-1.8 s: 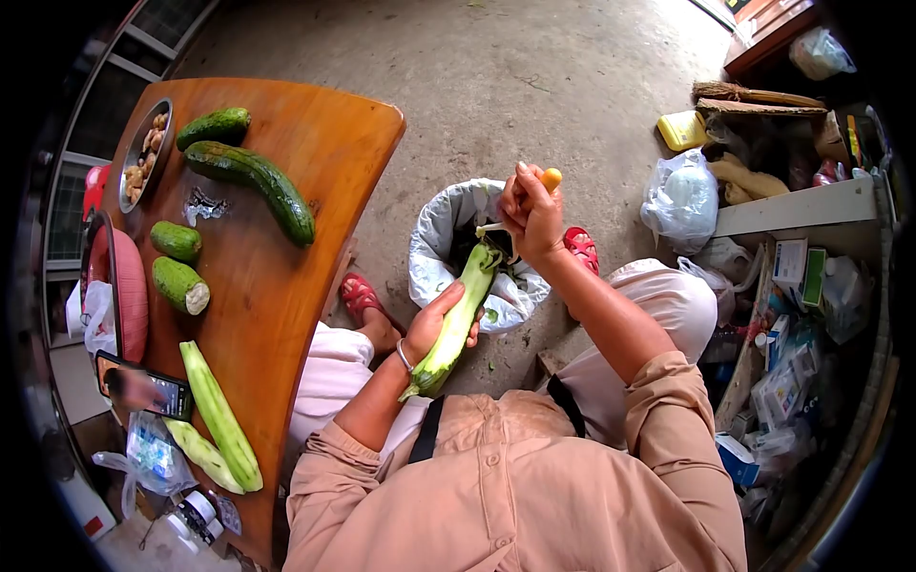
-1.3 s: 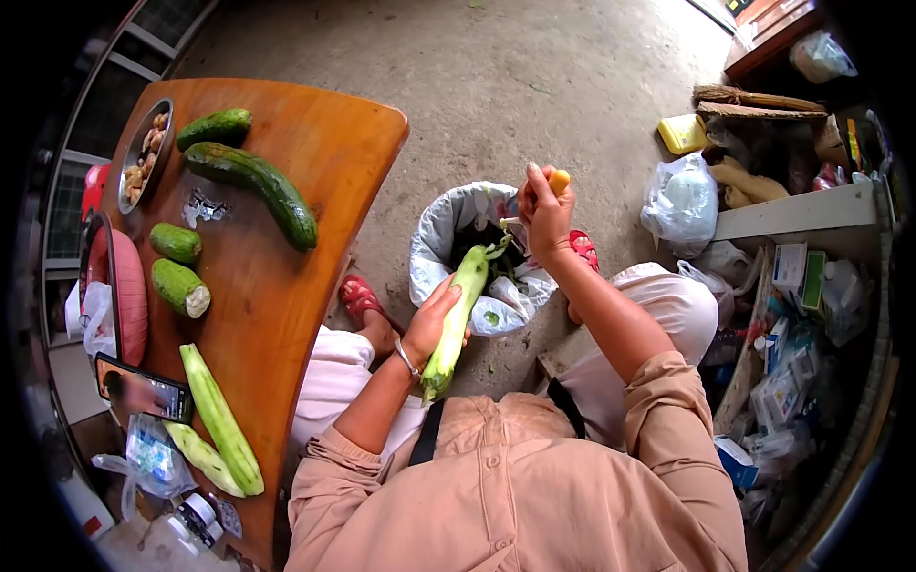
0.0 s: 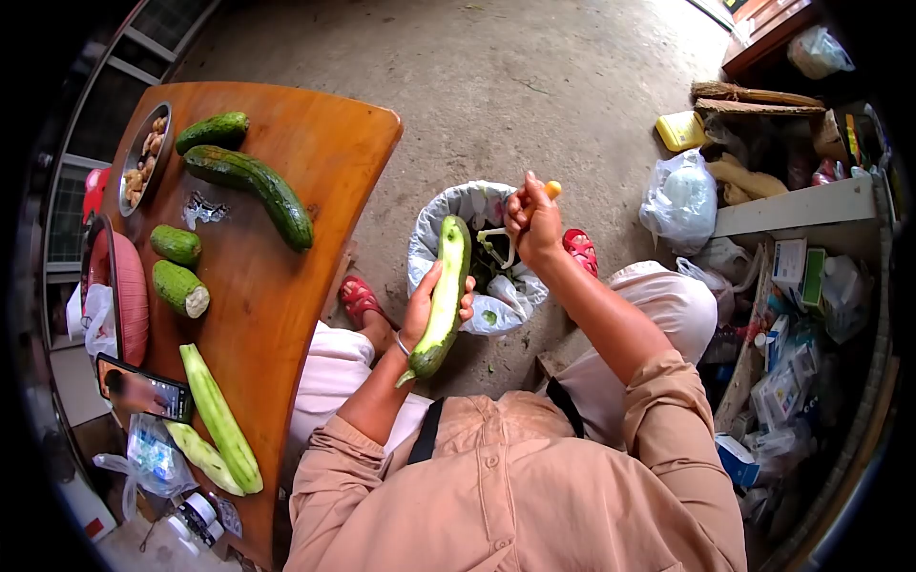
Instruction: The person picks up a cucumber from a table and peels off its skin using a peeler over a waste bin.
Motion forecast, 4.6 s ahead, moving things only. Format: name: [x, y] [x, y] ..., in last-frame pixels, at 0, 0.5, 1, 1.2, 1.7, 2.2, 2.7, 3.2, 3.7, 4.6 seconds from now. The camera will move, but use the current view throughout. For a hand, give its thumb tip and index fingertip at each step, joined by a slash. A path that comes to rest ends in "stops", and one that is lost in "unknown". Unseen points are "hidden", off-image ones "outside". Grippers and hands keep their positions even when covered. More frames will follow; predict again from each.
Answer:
long curved green gourd: [449, 297] [459, 294] [458, 296] [465, 302] [461, 312] [465, 310] [459, 300] [465, 295] [471, 284] [473, 280]
peeler with orange handle: [521, 220] [524, 234] [538, 224] [538, 211] [532, 212] [529, 214] [527, 220] [534, 225] [530, 258] [488, 281]
left hand: [435, 262]/[463, 267] [450, 258]/[481, 263] [447, 257]/[474, 263] [462, 264]/[485, 263] [461, 279]/[477, 272] [462, 277]/[483, 274] [458, 273]/[478, 272] [463, 267]/[489, 282] [456, 251]/[492, 274] [465, 243]/[495, 236]
right hand: [528, 175]/[528, 193] [540, 183]/[529, 202] [551, 173]/[547, 190] [550, 157]/[544, 180] [542, 162]/[538, 181] [551, 161]/[537, 179] [537, 178]/[526, 193] [543, 181]/[531, 199] [552, 196]/[536, 223] [488, 220]/[482, 248]

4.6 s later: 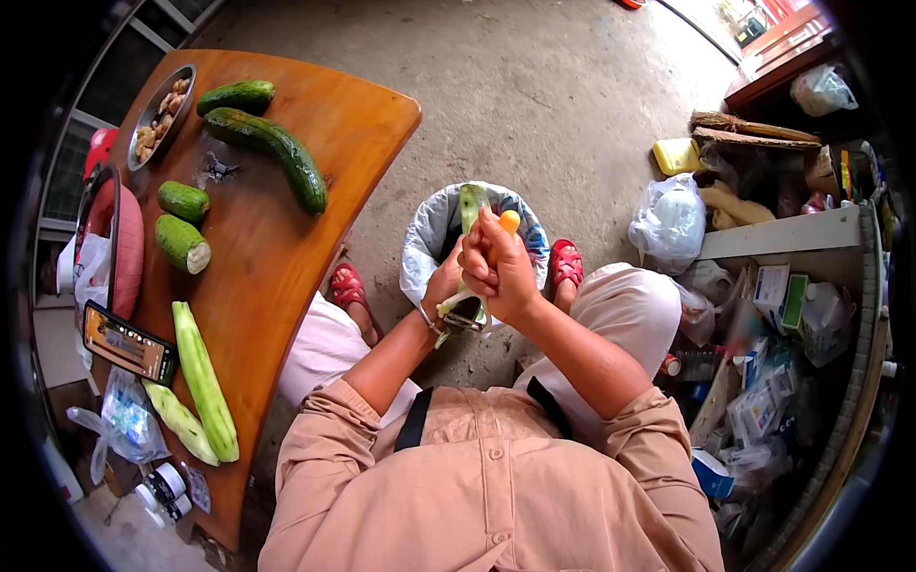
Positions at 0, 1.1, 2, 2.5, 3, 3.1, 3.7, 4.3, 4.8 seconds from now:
long curved green gourd: [467, 272] [453, 273] [454, 269] [457, 275] [454, 289] [453, 287] [457, 303] [450, 306] [452, 299]
peeler with orange handle: [485, 267] [491, 230] [487, 256] [538, 203] [492, 224] [514, 224] [526, 206] [535, 213] [521, 217]
left hand: [463, 235]/[491, 232] [440, 243]/[473, 268] [453, 228]/[494, 230] [448, 251]/[474, 277] [445, 242]/[481, 254] [444, 237]/[474, 250] [460, 265]/[476, 254] [457, 275]/[471, 261] [451, 264]/[476, 278]
right hand: [491, 211]/[482, 237] [464, 222]/[471, 214] [493, 207]/[476, 217] [554, 162]/[546, 163] [467, 211]/[457, 208] [515, 183]/[502, 190] [540, 165]/[523, 175] [550, 172]/[535, 182] [535, 175]/[518, 187]

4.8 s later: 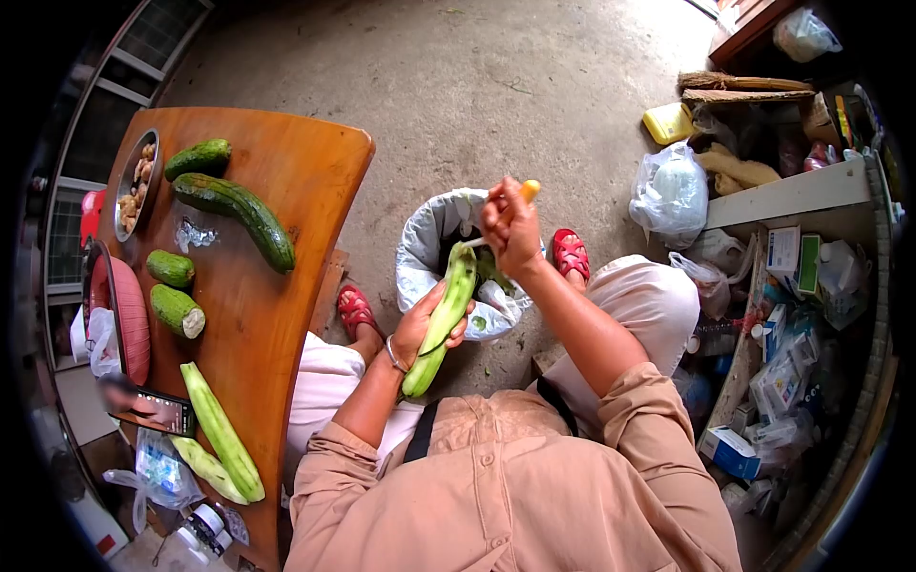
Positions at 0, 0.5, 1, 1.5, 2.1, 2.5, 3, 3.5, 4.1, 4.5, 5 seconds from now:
long curved green gourd: [447, 317] [450, 315] [450, 328] [446, 321] [446, 298] [449, 300] [442, 306] [442, 322] [446, 282] [433, 288] [475, 295]
peeler with orange handle: [504, 225] [502, 220] [518, 220] [521, 221] [514, 222] [502, 241] [476, 304] [529, 241] [524, 344] [519, 348] [572, 269]
left hand: [440, 283]/[468, 293] [442, 284]/[468, 282] [446, 296]/[472, 297] [453, 294]/[461, 275] [466, 294]/[448, 262] [443, 259]/[468, 266] [430, 259]/[466, 267] [417, 280]/[461, 295] [412, 255]/[424, 239] [399, 273]/[408, 255] [354, 367]/[437, 314]
right hand: [512, 178]/[496, 194] [512, 170]/[499, 186] [526, 176]/[516, 189] [531, 177]/[520, 191] [528, 177]/[518, 190] [474, 230]/[475, 227] [467, 311]/[467, 292] [502, 229]/[503, 230] [495, 329]/[489, 337] [494, 347]/[488, 317] [557, 238]/[549, 245]

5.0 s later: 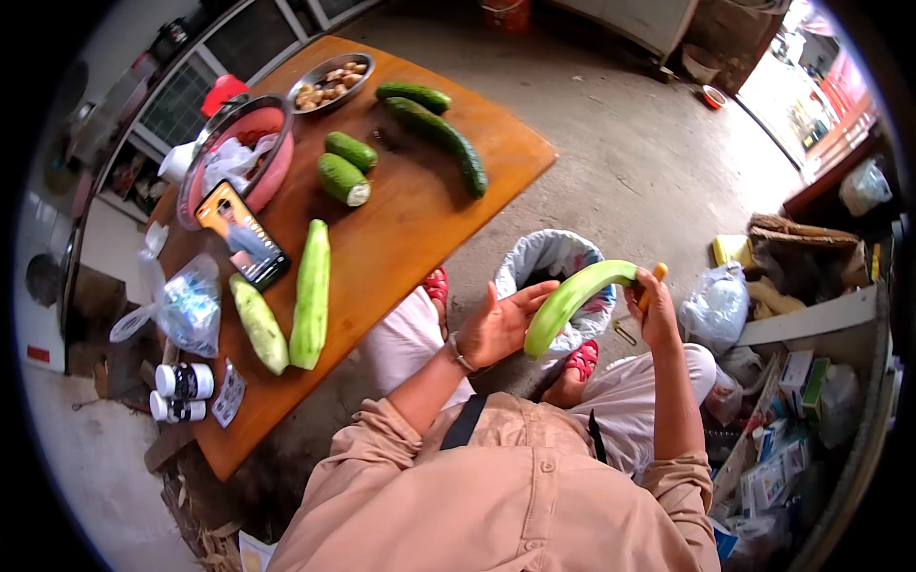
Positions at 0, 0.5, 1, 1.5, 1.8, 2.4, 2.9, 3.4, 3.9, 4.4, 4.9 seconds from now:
long curved green gourd: [570, 296] [532, 325] [522, 337] [518, 336] [518, 312] [535, 311] [537, 311] [522, 323] [517, 331] [515, 326] [525, 336]
peeler with orange handle: [644, 299] [601, 285] [596, 260] [612, 272] [610, 265] [596, 276] [598, 285] [609, 284] [602, 271] [606, 274] [568, 276]
left hand: [493, 282]/[556, 282] [548, 279]/[560, 285] [537, 284]/[552, 297] [536, 290]/[553, 304] [546, 283]/[543, 281] [545, 317]/[541, 294] [544, 320]/[544, 294] [547, 295]/[546, 301] [530, 276]/[541, 296] [522, 272]/[541, 293] [545, 288]/[556, 299]
right hand: [642, 272]/[633, 278] [595, 257]/[585, 259] [608, 224]/[599, 237] [628, 241]/[619, 249] [634, 236]/[623, 241] [615, 245]/[604, 252] [614, 254]/[604, 262] [631, 256]/[620, 262] [621, 239]/[610, 247] [615, 242]/[606, 247] [548, 264]/[555, 277]

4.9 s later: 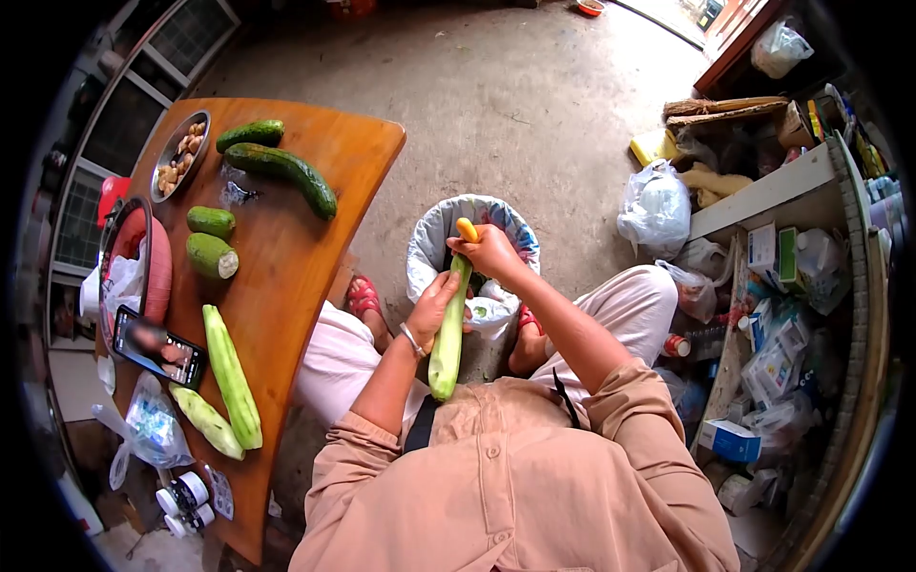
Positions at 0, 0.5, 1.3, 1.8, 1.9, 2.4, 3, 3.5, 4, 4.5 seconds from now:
long curved green gourd: [449, 326] [445, 329] [442, 331] [431, 297] [430, 293] [431, 288] [434, 294] [430, 299] stops
peeler with orange handle: [474, 245] [487, 234] [502, 238] [487, 232] [484, 232] [489, 235] [488, 247] [490, 253] [484, 255] [492, 249]
left hand: [449, 270]/[468, 275] [452, 277]/[472, 280] [449, 279]/[481, 278] [452, 262]/[437, 241] [453, 259]/[438, 236] [456, 270]/[449, 240] [458, 278]/[457, 247] [458, 278]/[454, 250] stops
right hand: [448, 241]/[462, 251] [488, 194]/[479, 209] [521, 194]/[510, 206] [466, 230]/[461, 224] [460, 230]/[457, 226] [470, 246]/[465, 247] [469, 255]/[462, 257] [473, 261]/[462, 260] [469, 262]/[466, 261] [475, 257]/[465, 256]

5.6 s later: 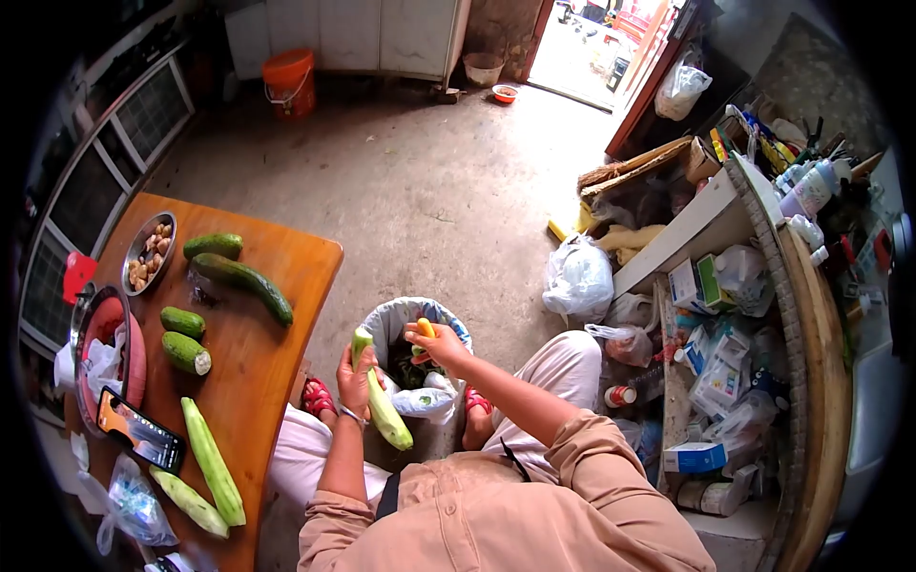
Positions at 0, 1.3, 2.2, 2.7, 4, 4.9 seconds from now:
long curved green gourd: [371, 392] [355, 350] [352, 350] [352, 351] [353, 351] [355, 333]
peeler with orange handle: [425, 339] [426, 380] [422, 374] [414, 377] [421, 378] [396, 363]
right hand: [409, 331]/[407, 331] [399, 375]/[398, 376] [399, 364]/[395, 374] [394, 370]/[389, 373] [402, 375]/[398, 371] [390, 371]/[394, 362]

